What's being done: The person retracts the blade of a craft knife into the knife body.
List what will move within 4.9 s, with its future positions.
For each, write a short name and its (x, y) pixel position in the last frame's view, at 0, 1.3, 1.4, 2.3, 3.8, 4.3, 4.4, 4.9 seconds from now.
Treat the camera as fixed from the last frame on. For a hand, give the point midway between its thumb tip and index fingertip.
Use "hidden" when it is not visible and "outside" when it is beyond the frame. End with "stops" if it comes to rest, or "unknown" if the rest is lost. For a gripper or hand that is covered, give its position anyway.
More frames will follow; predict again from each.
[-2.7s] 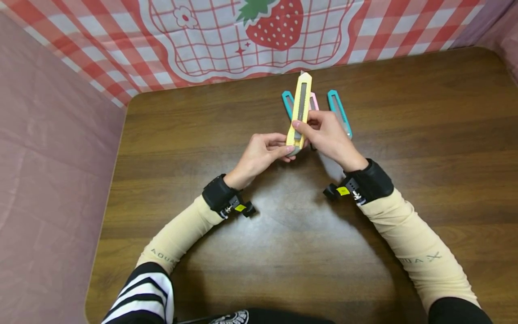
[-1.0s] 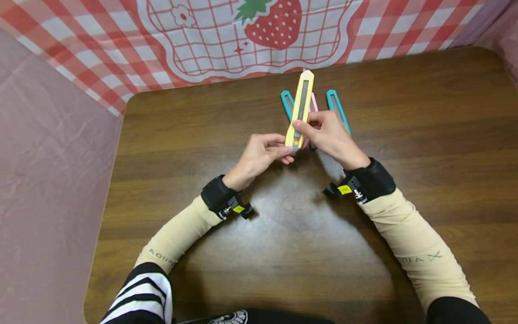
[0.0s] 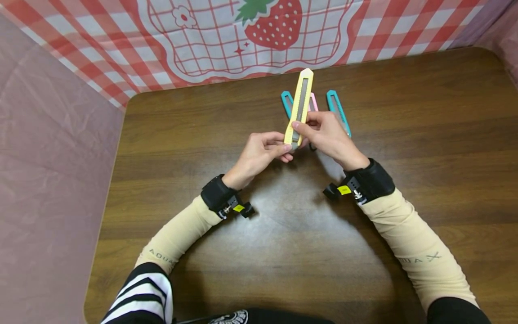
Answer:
yellow craft knife: (299, 109) (300, 109) (300, 109) (300, 109) (274, 117) stops
right hand: (297, 125) (298, 126) (298, 126) (297, 126) (281, 138) stops

